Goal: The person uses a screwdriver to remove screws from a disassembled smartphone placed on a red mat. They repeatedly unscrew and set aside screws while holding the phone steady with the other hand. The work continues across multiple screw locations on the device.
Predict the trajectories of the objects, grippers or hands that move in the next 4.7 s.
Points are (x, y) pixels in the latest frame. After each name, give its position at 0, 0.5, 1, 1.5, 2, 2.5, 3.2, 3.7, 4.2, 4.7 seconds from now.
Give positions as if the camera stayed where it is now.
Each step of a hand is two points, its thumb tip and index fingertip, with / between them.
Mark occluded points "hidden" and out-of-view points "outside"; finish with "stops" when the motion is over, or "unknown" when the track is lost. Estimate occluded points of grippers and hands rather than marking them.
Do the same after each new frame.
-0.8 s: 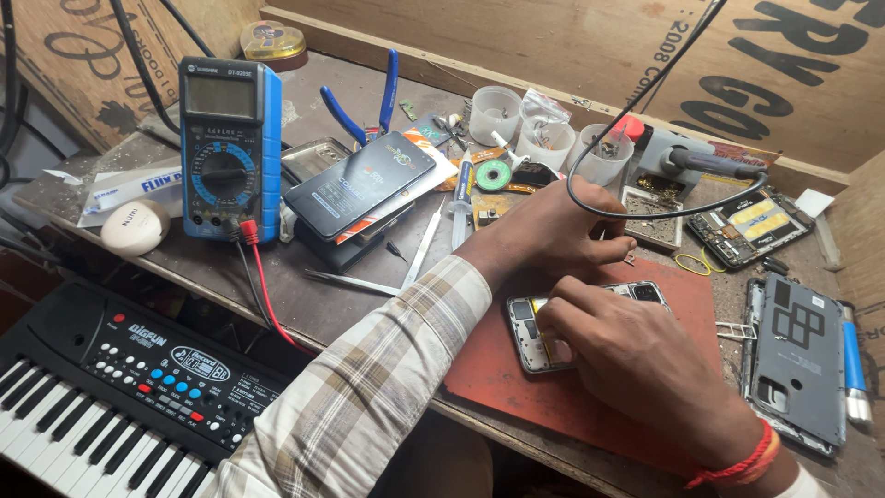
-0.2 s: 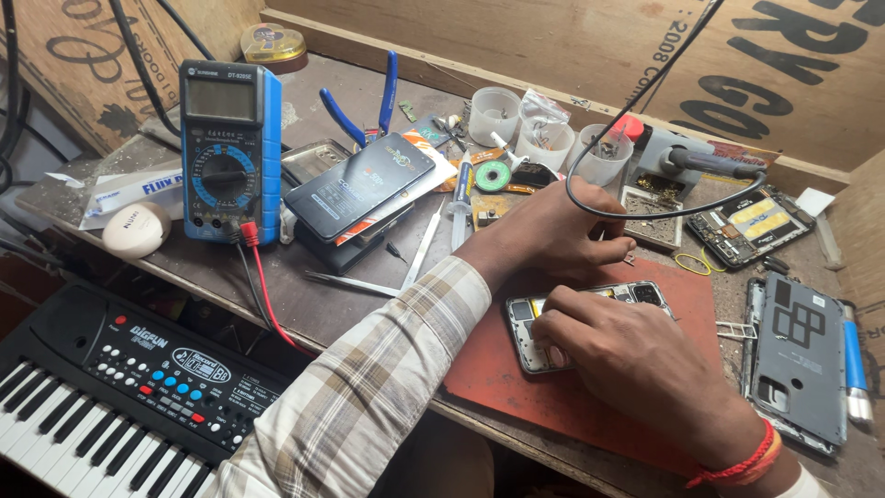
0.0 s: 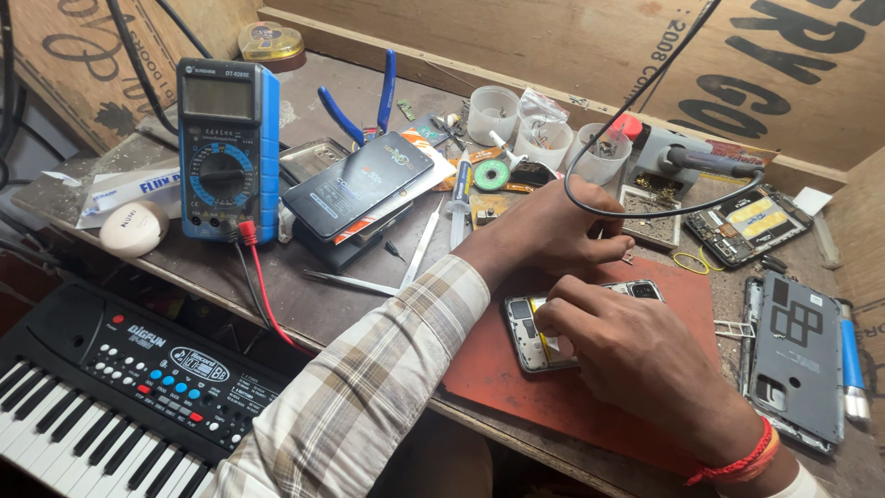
small grey precision screwdriver: hidden hidden hidden hidden hidden (653, 319) (584, 358) (588, 298) stops
right hand: (567, 337)/(552, 324) (557, 340)/(549, 328) (560, 342)/(550, 328) (559, 338)/(545, 324) (569, 339)/(545, 305) (649, 304)/(670, 251) (595, 368)/(594, 309) (598, 310)/(643, 255) (592, 313)/(634, 257) (595, 310)/(635, 254)

